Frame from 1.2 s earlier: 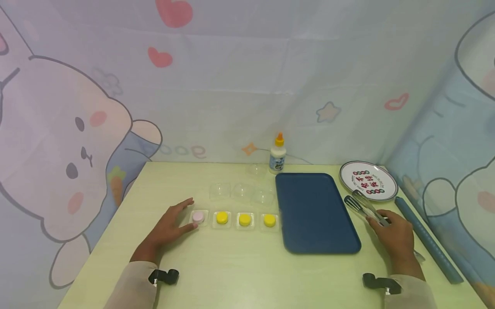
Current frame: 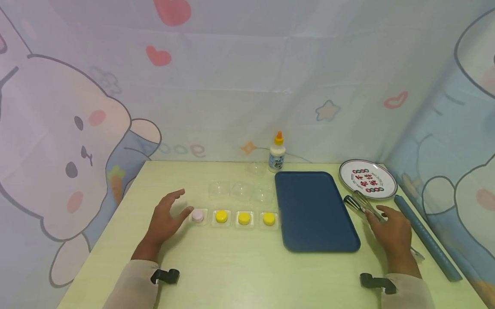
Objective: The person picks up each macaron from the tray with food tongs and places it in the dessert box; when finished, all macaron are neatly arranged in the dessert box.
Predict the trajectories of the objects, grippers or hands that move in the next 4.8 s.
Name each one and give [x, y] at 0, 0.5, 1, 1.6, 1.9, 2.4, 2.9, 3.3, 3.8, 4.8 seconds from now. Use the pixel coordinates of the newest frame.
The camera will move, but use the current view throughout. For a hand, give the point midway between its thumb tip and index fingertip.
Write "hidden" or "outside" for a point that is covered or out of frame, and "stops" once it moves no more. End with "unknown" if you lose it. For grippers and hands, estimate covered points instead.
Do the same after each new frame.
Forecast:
left hand: [192, 197] [218, 194] [236, 189] [245, 188] [251, 189] [253, 191] [255, 192] [257, 195] [258, 191] [256, 188]
right hand: [362, 207] [334, 196] [302, 188] [277, 188] [271, 189] [268, 193] [267, 194] [268, 194] [271, 190] [275, 192]

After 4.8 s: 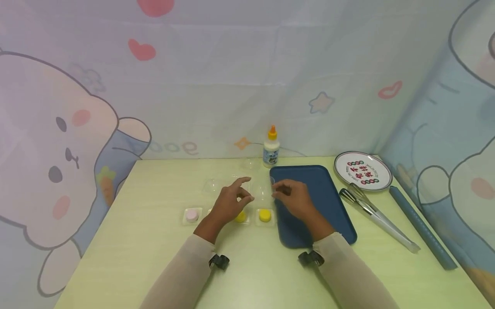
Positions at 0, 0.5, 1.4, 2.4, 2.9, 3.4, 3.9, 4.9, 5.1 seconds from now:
clear plastic dome lid: [262, 191] [262, 192] [263, 194] [262, 198] [264, 207] [265, 211] stops
left hand: [251, 185] [251, 187] [252, 188] [252, 196] [257, 203] [258, 207] stops
right hand: [270, 189] [271, 187] [269, 190] [268, 199] [268, 204] [269, 208] stops

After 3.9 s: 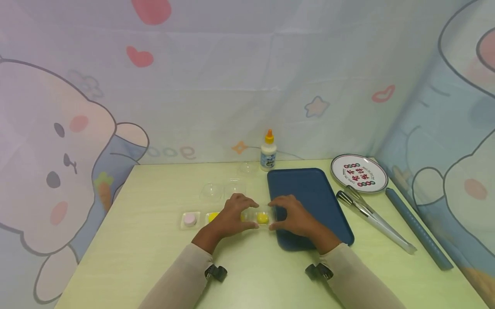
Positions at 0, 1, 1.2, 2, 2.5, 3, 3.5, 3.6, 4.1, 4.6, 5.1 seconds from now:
left hand: [256, 212] [255, 214] [255, 212] [232, 195] [231, 194] [230, 193] [227, 193] [227, 193] [229, 192] [229, 194] [231, 187]
right hand: [266, 212] [266, 213] [266, 212] [254, 196] [247, 193] [239, 194] [240, 194] [239, 194] [244, 192] [249, 190] [246, 185]

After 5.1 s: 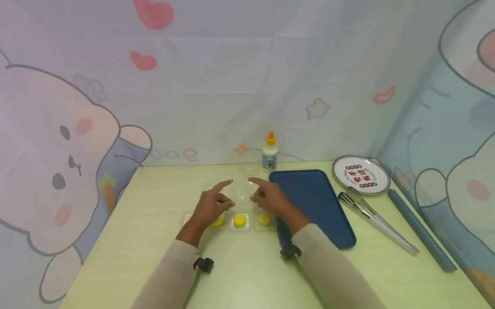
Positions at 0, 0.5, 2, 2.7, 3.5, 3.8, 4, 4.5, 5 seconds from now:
clear plastic dome lid: [242, 193] [241, 196] [240, 210] [239, 216] stops
left hand: [233, 189] [232, 189] [234, 208] [235, 213] [235, 215] [234, 217] [235, 217] [234, 216] [223, 202]
right hand: [248, 186] [246, 187] [244, 207] [244, 213] [244, 215] [244, 216] [244, 216] [244, 215] [240, 207]

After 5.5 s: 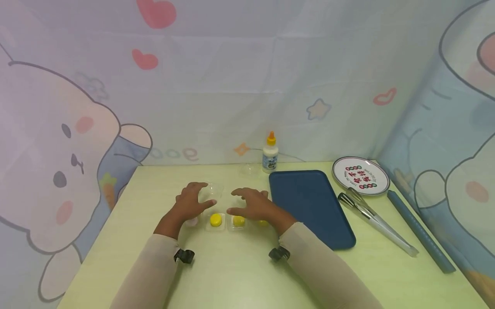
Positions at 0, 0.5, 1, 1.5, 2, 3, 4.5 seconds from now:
right hand: [230, 199] [225, 192] [221, 190] [221, 190] [224, 190] [227, 179] [228, 182]

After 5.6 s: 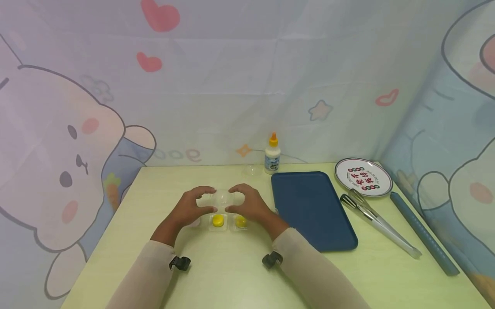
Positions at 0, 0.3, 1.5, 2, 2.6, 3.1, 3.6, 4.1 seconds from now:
clear plastic dome lid: [221, 200] [220, 204] [218, 218] stops
left hand: [217, 197] [215, 202] [212, 213] [213, 215] [212, 216] [213, 212] [221, 205] [225, 200]
right hand: [227, 197] [225, 202] [222, 214] [222, 215] [223, 216] [222, 214] [226, 204] [233, 191]

